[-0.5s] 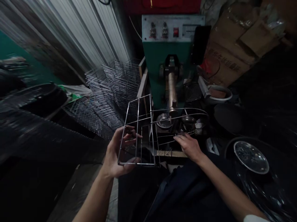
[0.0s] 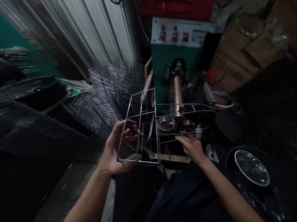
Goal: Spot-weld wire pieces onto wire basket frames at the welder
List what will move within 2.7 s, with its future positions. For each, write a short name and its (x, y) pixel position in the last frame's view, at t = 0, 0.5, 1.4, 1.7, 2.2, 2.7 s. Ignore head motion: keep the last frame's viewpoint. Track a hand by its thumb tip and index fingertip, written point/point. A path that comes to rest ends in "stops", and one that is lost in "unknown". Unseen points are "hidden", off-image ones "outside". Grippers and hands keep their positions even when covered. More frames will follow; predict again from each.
wire basket frame: (151, 126) (150, 122) (152, 117) (152, 112) (151, 109) (150, 112)
left hand: (140, 156)/(134, 124) (139, 149)/(130, 120) (140, 142)/(134, 113) (140, 132)/(135, 107) (141, 128)/(137, 104) (139, 129)/(135, 105)
right hand: (184, 141)/(175, 138) (182, 138)/(173, 135) (186, 133)/(179, 131) (185, 130)/(179, 129) stops

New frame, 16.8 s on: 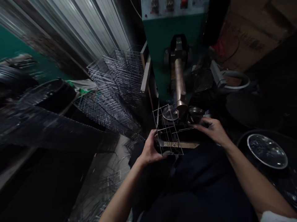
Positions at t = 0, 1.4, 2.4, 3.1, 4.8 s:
wire basket frame: (171, 131) (174, 125) (174, 122) (176, 120) (174, 128)
thin straight wire piece: (181, 129) (181, 123) (182, 120) (188, 117) hidden
left hand: (169, 152)/(160, 130) (172, 142)/(166, 124) (173, 139)/(166, 121) (174, 137)/(168, 120) (171, 144)/(165, 128)
right hand: (194, 125)/(201, 129) (190, 118)/(196, 122) (190, 115)/(196, 118) (204, 110)/(207, 116) (261, 203)/(257, 202)

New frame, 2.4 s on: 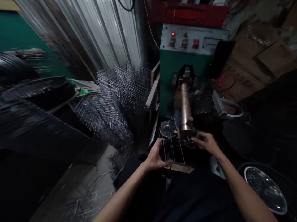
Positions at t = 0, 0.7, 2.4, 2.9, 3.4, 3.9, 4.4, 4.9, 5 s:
wire basket frame: (174, 142) (176, 141) (173, 150) (171, 150) (169, 156) (173, 155) (175, 153) stops
thin straight wire piece: (182, 141) (188, 138) hidden hidden hidden hidden hidden hidden hidden
left hand: (171, 162)/(166, 140) (172, 159)/(167, 139) (168, 168)/(164, 147) (164, 172)/(161, 149) (163, 176)/(160, 151) (166, 176)/(163, 151) (169, 174)/(165, 149) (169, 171)/(165, 147) (169, 171)/(165, 146)
right hand: (192, 138)/(197, 142) (205, 134)/(207, 141) outside unknown

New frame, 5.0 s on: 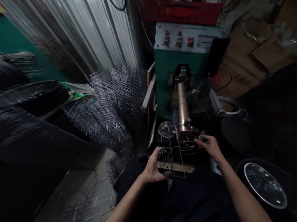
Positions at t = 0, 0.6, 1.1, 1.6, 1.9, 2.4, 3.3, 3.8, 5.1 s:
wire basket frame: (174, 152) (174, 151) (176, 152) (167, 181) (166, 185) (171, 174) (176, 154) (174, 150) (173, 145)
thin straight wire piece: (182, 146) (183, 145) (185, 142) (187, 164) (184, 170) (185, 162) (183, 147) (183, 144) (181, 142)
left hand: (169, 173)/(164, 148) (169, 170)/(165, 147) (170, 174)/(165, 149) (136, 192)/(151, 158) outside/(156, 169) (166, 214)/(161, 170) (173, 180)/(164, 150) (173, 176)/(164, 146) (172, 166)/(164, 141)
right hand: (194, 139)/(202, 145) (197, 138)/(202, 144) (204, 139)/(208, 146) (208, 171)/(205, 166) (202, 176)/(201, 173) (202, 162)/(199, 156) (195, 141)/(201, 146) (194, 138)/(201, 143) (191, 138)/(194, 141)

